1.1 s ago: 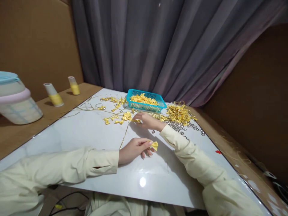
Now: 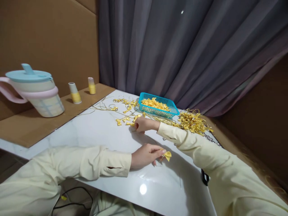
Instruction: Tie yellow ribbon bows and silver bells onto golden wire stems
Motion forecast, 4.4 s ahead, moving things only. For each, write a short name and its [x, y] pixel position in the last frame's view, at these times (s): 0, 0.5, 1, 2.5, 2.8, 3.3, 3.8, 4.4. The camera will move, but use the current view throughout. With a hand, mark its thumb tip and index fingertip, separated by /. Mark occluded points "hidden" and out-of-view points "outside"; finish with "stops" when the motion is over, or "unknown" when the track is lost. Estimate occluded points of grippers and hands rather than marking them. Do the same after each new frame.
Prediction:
yellow ribbon bow: [167, 155] [166, 155] [165, 169] [153, 179] [159, 181] stops
golden wire stem: hidden [164, 140] [171, 148] [166, 174] [167, 175] [168, 173] [168, 171] [168, 174]
left hand: [166, 151]/[168, 158] [163, 156]/[168, 155] [163, 170]/[167, 172] [162, 176]/[154, 181] [166, 174]/[159, 183] [166, 176]/[159, 184] [167, 175]/[161, 188] [167, 173]/[160, 182]
right hand: [139, 131]/[137, 132] [162, 130]/[163, 131] [169, 142]/[167, 140] [165, 174]/[161, 175] [167, 176]/[162, 177] [169, 176]/[161, 176] [168, 172]/[162, 173] [167, 172]/[160, 173]

